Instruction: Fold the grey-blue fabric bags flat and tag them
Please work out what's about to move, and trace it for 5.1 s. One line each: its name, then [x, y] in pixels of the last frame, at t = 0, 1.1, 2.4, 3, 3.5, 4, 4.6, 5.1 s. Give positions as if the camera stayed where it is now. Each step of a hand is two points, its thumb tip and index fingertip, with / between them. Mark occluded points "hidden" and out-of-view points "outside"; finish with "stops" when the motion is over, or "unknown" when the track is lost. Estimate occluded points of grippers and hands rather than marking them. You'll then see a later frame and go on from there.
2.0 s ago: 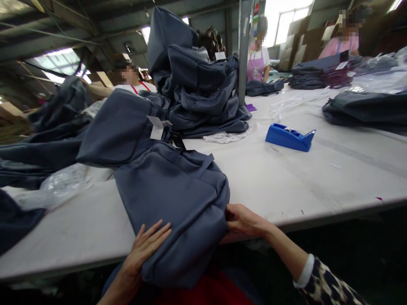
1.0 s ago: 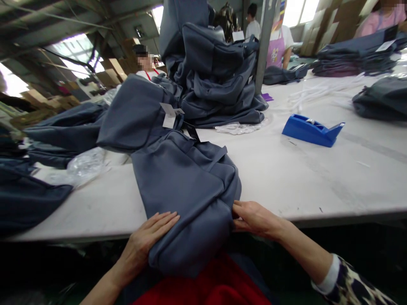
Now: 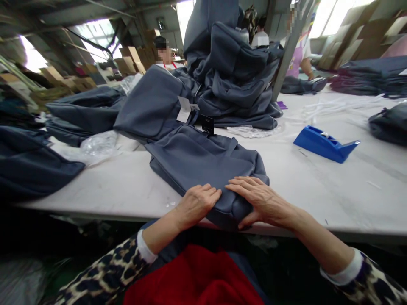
grey-blue fabric bag with hang tags: [207, 169] [203, 168] [201, 182] [179, 189] [175, 188] [212, 193] [222, 195] [224, 192]
left hand: [214, 198]/[218, 195] [249, 201]/[256, 176] [228, 215]/[240, 188] [227, 162]/[226, 155] [236, 175]/[227, 187] [279, 275]/[261, 256] [238, 126]/[231, 123] [230, 144]/[227, 135]
right hand: [239, 225]/[227, 190] [282, 191]/[283, 180] [277, 219]/[267, 204] unknown

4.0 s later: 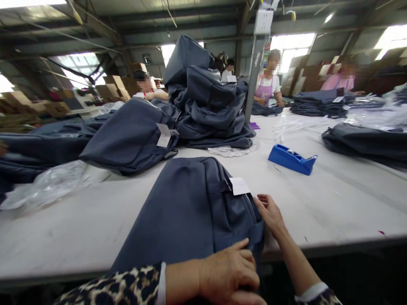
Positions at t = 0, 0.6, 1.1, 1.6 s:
grey-blue fabric bag with hang tags: [191, 225] [199, 227] [205, 220] [200, 207]
left hand: outside/[245, 298] [211, 152]/[205, 150] [207, 168]/[205, 159] [208, 171]/[205, 161]
right hand: [253, 198]/[254, 197] [182, 256]/[175, 252] [222, 178]/[216, 176] [209, 161]/[202, 159]

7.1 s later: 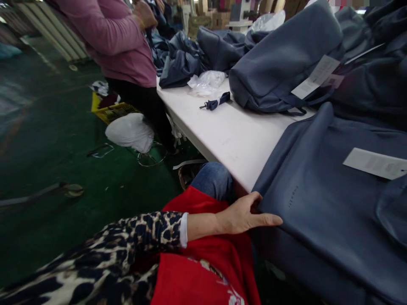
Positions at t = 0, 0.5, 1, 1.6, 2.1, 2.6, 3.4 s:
grey-blue fabric bag with hang tags: hidden [342, 205] [376, 233] [392, 245] [384, 218] [297, 174] [279, 178]

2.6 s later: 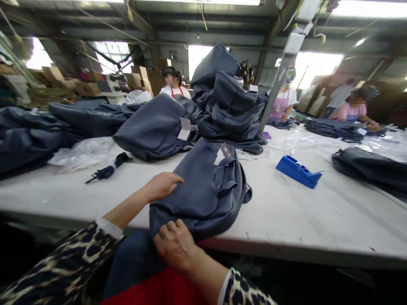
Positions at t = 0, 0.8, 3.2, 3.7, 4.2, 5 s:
grey-blue fabric bag with hang tags: [200, 191] [200, 198] [209, 182] [208, 191] [201, 203] [199, 190]
left hand: [182, 182]/[188, 180] [208, 172]/[210, 168] [219, 154]/[218, 151] [218, 156]/[218, 152] [219, 159]/[218, 154] [198, 219]/[199, 219]
right hand: [157, 241]/[161, 242] [233, 156]/[233, 155] unknown

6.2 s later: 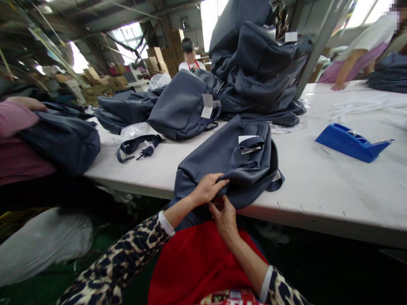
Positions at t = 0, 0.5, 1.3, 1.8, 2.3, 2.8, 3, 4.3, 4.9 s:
grey-blue fabric bag with hang tags: [226, 165] [226, 168] [224, 168] [222, 169] [222, 170] [226, 163] [226, 165] [225, 161] [231, 157]
left hand: [228, 179]/[227, 185] [223, 205]/[226, 184] [191, 194]/[208, 191] [232, 198]/[242, 186] [232, 195]/[240, 191] [234, 203]/[230, 186] [231, 197]/[232, 190] [208, 178]/[213, 178] [186, 182]/[187, 172]
right hand: [210, 202]/[212, 202] [216, 207]/[213, 209] [290, 152]/[289, 157] [289, 146]/[288, 149] [280, 138]/[284, 137] [271, 175]/[263, 164] [266, 185]/[257, 174] [245, 165]/[243, 161] [243, 161]/[240, 162]

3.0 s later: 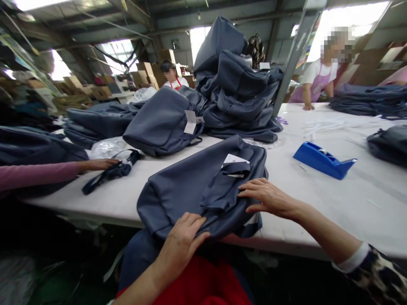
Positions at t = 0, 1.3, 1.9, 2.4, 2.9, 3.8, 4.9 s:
grey-blue fabric bag with hang tags: [203, 191] [203, 185] [211, 179] [215, 176] [202, 178] [208, 183] [204, 183]
left hand: [207, 231]/[209, 221] [181, 208]/[187, 208] [157, 211]/[159, 199] [161, 212]/[162, 206] [169, 210]/[171, 200] [170, 206]/[173, 207] [174, 235]/[176, 217]
right hand: [246, 213]/[237, 199] [225, 188]/[223, 184] [223, 183]/[220, 183] [187, 201]/[184, 197] [187, 188]/[189, 186] [173, 218]/[172, 220] [180, 227]/[180, 216]

